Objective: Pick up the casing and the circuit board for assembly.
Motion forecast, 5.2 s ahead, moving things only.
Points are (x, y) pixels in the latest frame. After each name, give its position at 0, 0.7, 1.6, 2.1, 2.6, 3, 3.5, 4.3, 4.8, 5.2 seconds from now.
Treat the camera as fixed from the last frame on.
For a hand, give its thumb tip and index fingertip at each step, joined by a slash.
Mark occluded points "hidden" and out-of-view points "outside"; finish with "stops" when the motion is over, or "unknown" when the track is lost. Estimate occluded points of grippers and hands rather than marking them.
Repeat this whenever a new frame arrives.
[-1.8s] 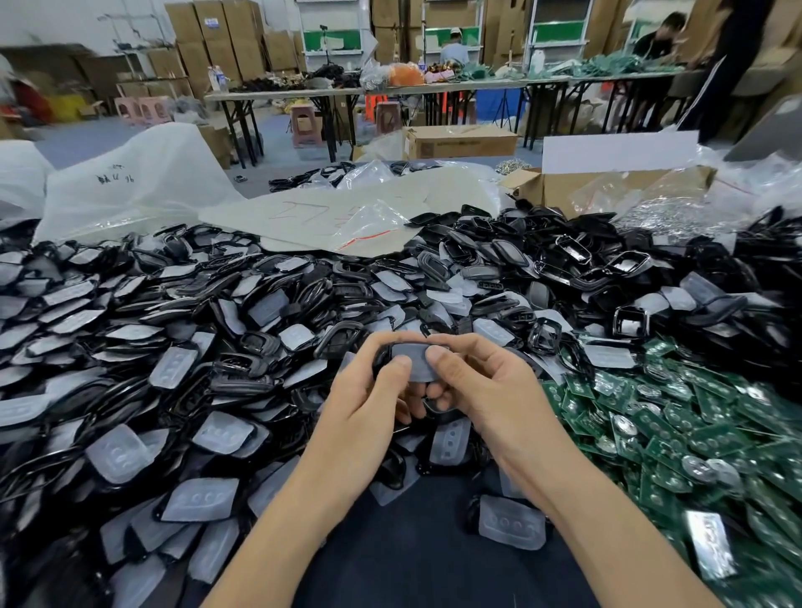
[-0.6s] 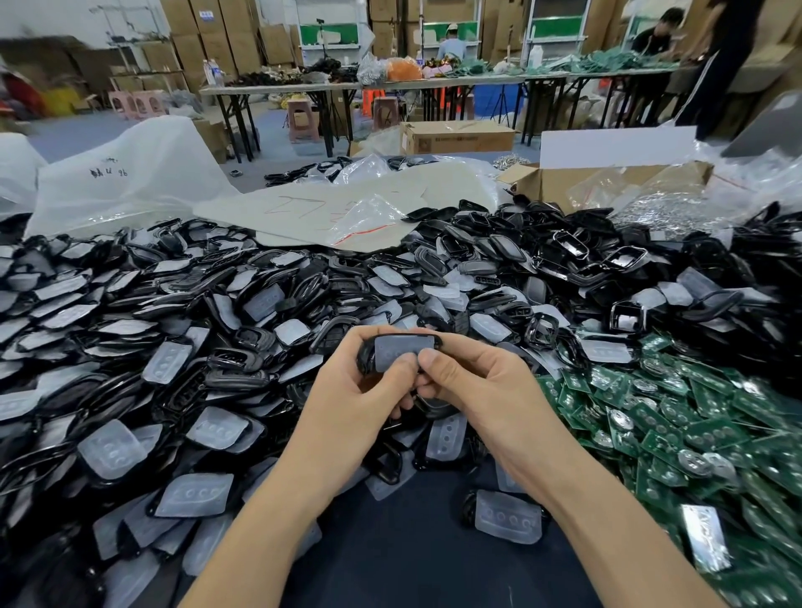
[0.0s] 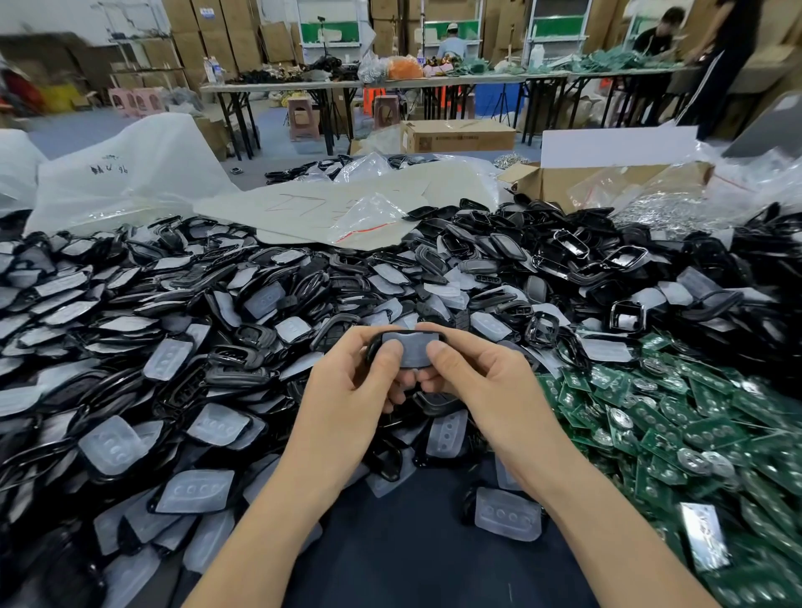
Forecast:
black key fob casing with grey button pad: (407, 349) (408, 349) (405, 352) (407, 349) (410, 361) (410, 360) (418, 357) (411, 362) (409, 368) (413, 372)
left hand: (396, 343)/(409, 337) (384, 340)/(410, 336) (382, 349)/(383, 339) (394, 355)/(396, 339) (407, 347)/(421, 344) (390, 347)/(424, 345) (387, 357)/(414, 327) (394, 355)/(413, 338) (395, 357)/(415, 342) (397, 363)/(414, 341)
right hand: (430, 345)/(412, 327) (434, 339)/(412, 334) (435, 364)/(443, 355) (422, 353)/(440, 342) (412, 353)/(412, 346) (413, 353)/(415, 348) (425, 352)/(423, 345) (416, 369)/(413, 347) (421, 377)/(414, 344) (413, 384)/(404, 350)

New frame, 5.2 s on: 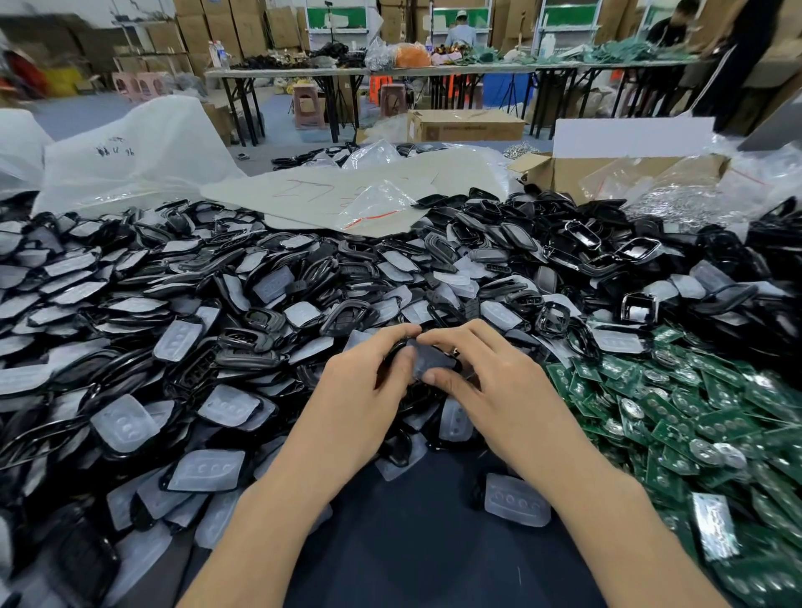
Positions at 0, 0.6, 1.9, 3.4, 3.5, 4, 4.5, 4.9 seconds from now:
black key fob casing with grey button pad: (425, 359) (424, 354) (448, 343) (447, 343) (448, 345) (446, 348) (435, 360) (432, 363)
left hand: (408, 349)/(426, 327) (407, 340)/(427, 321) (428, 385)/(463, 375) (415, 380)/(448, 368) (420, 387)/(459, 373) (412, 336)/(425, 321) (417, 350)/(440, 330) (410, 356)/(430, 333)
right hand: (425, 370)/(416, 336) (461, 337)/(442, 303) (456, 342)/(452, 340) (456, 341)/(452, 340) (459, 344)/(453, 341) (448, 337)/(444, 330) (431, 370)/(426, 336) (421, 382)/(421, 342)

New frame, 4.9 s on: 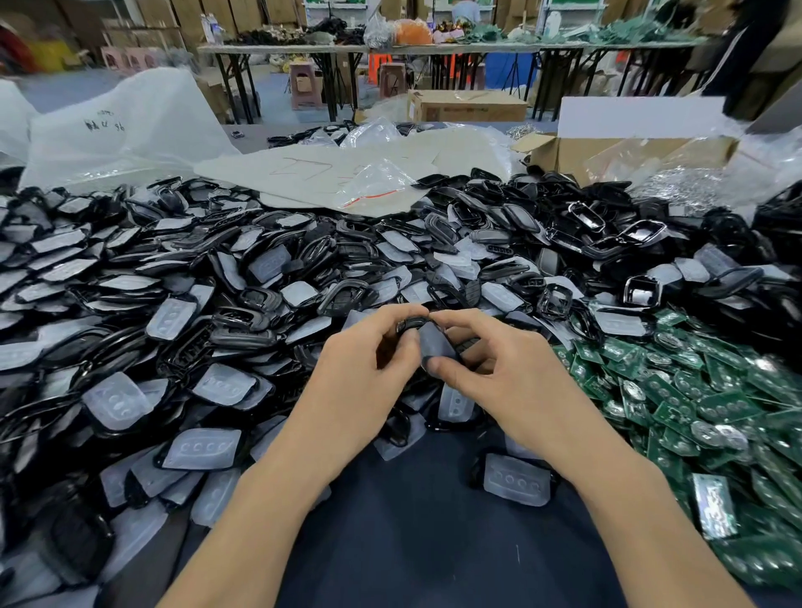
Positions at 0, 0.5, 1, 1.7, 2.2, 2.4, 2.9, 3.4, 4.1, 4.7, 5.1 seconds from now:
black key fob casing with grey button pad: (432, 343) (435, 351) (432, 333) (436, 433) (422, 506) stops
green circuit board: hidden hidden hidden hidden hidden hidden hidden (512, 302) (365, 263) (403, 258) (460, 287)
black key fob casing half: hidden hidden hidden hidden hidden hidden hidden hidden (534, 207) (523, 210) (516, 288)
left hand: (410, 337)/(431, 314) (412, 341)/(435, 319) (409, 323)/(431, 299) (413, 412)/(430, 406) (451, 424)/(440, 418) (555, 388)/(535, 368) (599, 373)/(579, 362) (500, 270)/(499, 301) (374, 261)/(371, 253) (401, 267)/(413, 251) (445, 287)/(466, 272)
right hand: (421, 363)/(421, 321) (426, 373)/(418, 319) (455, 328)/(432, 301) (511, 297)/(486, 285) (668, 303)/(652, 278) (682, 320)/(659, 293) (588, 284)/(591, 283) (583, 261)/(583, 258) (526, 211)/(537, 190) (535, 218)/(530, 200) (509, 291)/(504, 272)

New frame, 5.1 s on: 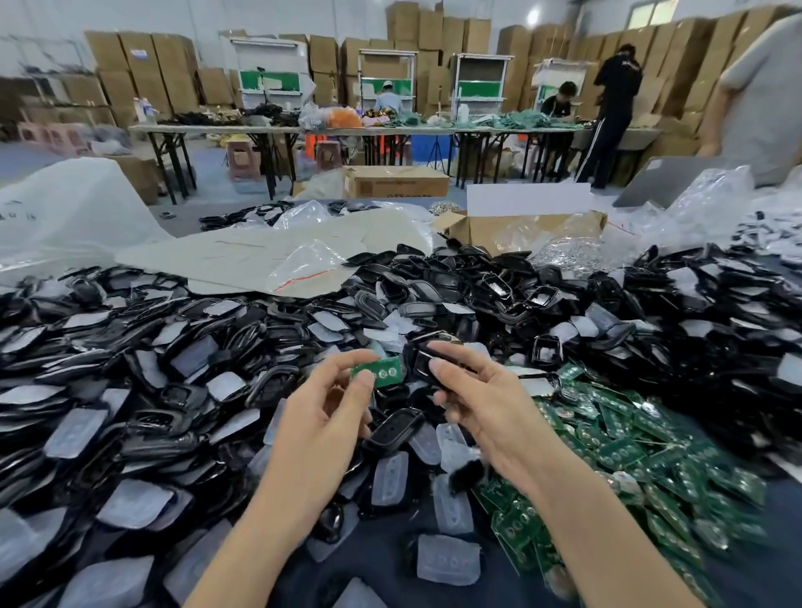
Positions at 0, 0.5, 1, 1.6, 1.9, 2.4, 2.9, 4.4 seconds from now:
green circuit board: (378, 372) (395, 380) (398, 387) (393, 385) (391, 384) (391, 388) (393, 384) (440, 463)
black key fob casing half: (432, 365) (440, 360) (431, 379) (401, 377) (399, 376) (396, 384) (395, 382) (445, 462)
left hand: (365, 373)/(383, 358) (380, 379)/(391, 362) (379, 381)/(385, 372) (371, 380)/(374, 375) (370, 379)/(371, 374) (369, 380)/(368, 382) (375, 376)/(384, 375) (372, 589)/(362, 603)
right hand: (427, 368)/(421, 351) (447, 352)/(445, 344) (418, 387)/(415, 355) (408, 384)/(393, 366) (407, 385)/(387, 367) (400, 397)/(377, 393) (398, 387)/(378, 392) (433, 462)/(446, 479)

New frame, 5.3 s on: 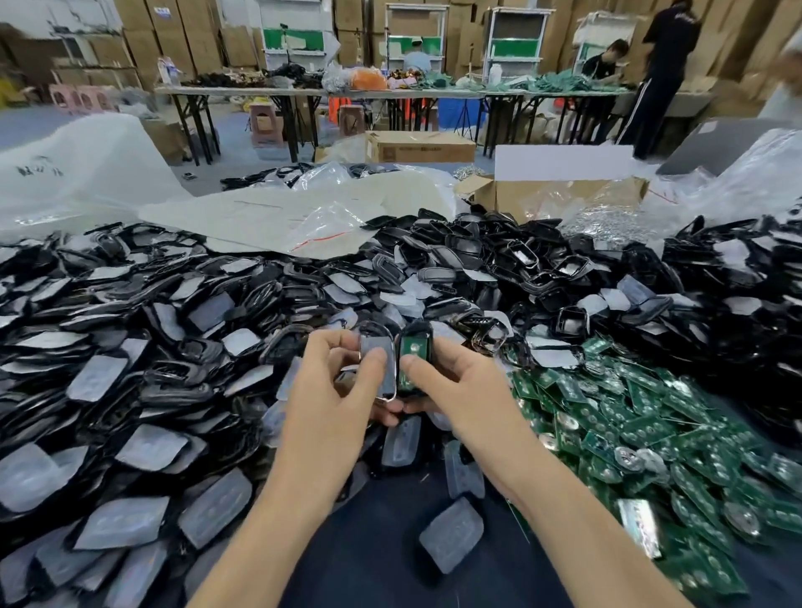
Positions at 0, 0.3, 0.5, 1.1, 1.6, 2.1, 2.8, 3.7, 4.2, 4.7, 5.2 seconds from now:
black key fob casing with grey button pad: (376, 364) (375, 362) (373, 361) (384, 364) (386, 361) (398, 345) (408, 358) (399, 351) (406, 352) (405, 351) (397, 357)
left hand: (376, 349)/(363, 349) (377, 347)/(362, 344) (376, 348)/(361, 350) (395, 361)/(380, 363) (402, 370)/(383, 365) (394, 363)/(397, 326) (406, 371)/(420, 328) (388, 354)/(400, 329) (397, 359)/(404, 332) (395, 361)/(407, 332) (391, 364)/(401, 331)
right hand: (408, 358)/(392, 359) (403, 357)/(389, 354) (399, 361)/(386, 354) (406, 368)/(407, 395) (398, 362)/(392, 387) (401, 355)/(384, 335) (422, 347)/(396, 337) (409, 351)/(400, 327) (412, 355)/(404, 335) (409, 355)/(405, 335) (422, 350)/(405, 325)

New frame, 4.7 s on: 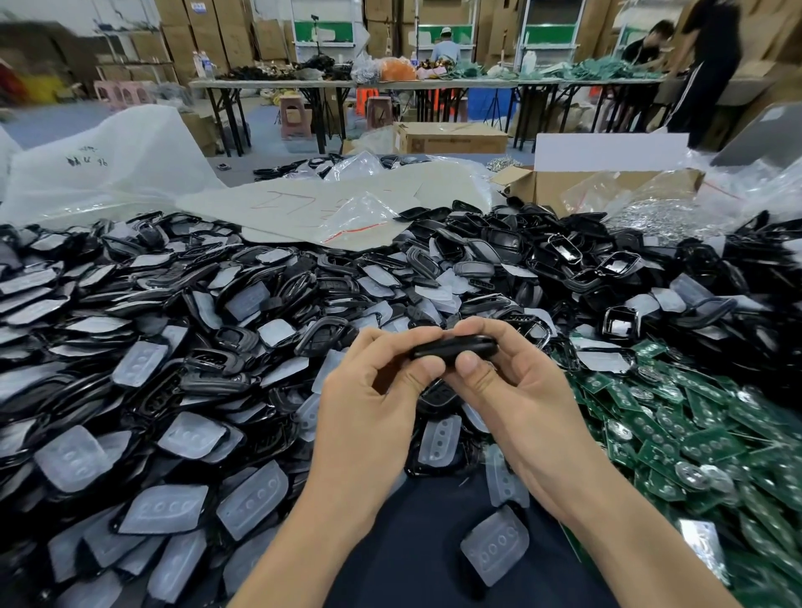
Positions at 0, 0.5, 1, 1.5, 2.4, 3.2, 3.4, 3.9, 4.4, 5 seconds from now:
black key fob casing with grey button pad: (451, 350) (441, 356) (438, 345) (443, 351) (438, 352) (434, 347) (432, 343) (435, 347) (435, 344) (446, 355)
black key fob casing half: (454, 345) (443, 351) (440, 340) (446, 346) (440, 347) (437, 342) (433, 338) (436, 342) (436, 339) (446, 351)
left hand: (438, 359)/(453, 330) (432, 363)/(444, 328) (412, 348)/(425, 320) (414, 359)/(428, 329) (414, 359)/(438, 330) (426, 343)/(436, 323) (415, 339)/(425, 321) (417, 343)/(430, 327) (417, 342)/(430, 325) (422, 349)/(435, 351)
right hand: (455, 354)/(450, 333) (467, 349)/(449, 322) (482, 334)/(460, 325) (479, 343)/(463, 325) (475, 344)/(463, 328) (472, 339)/(457, 326) (465, 347)/(458, 320) (452, 358)/(453, 329) (454, 356)/(454, 323) (454, 351)/(444, 311)

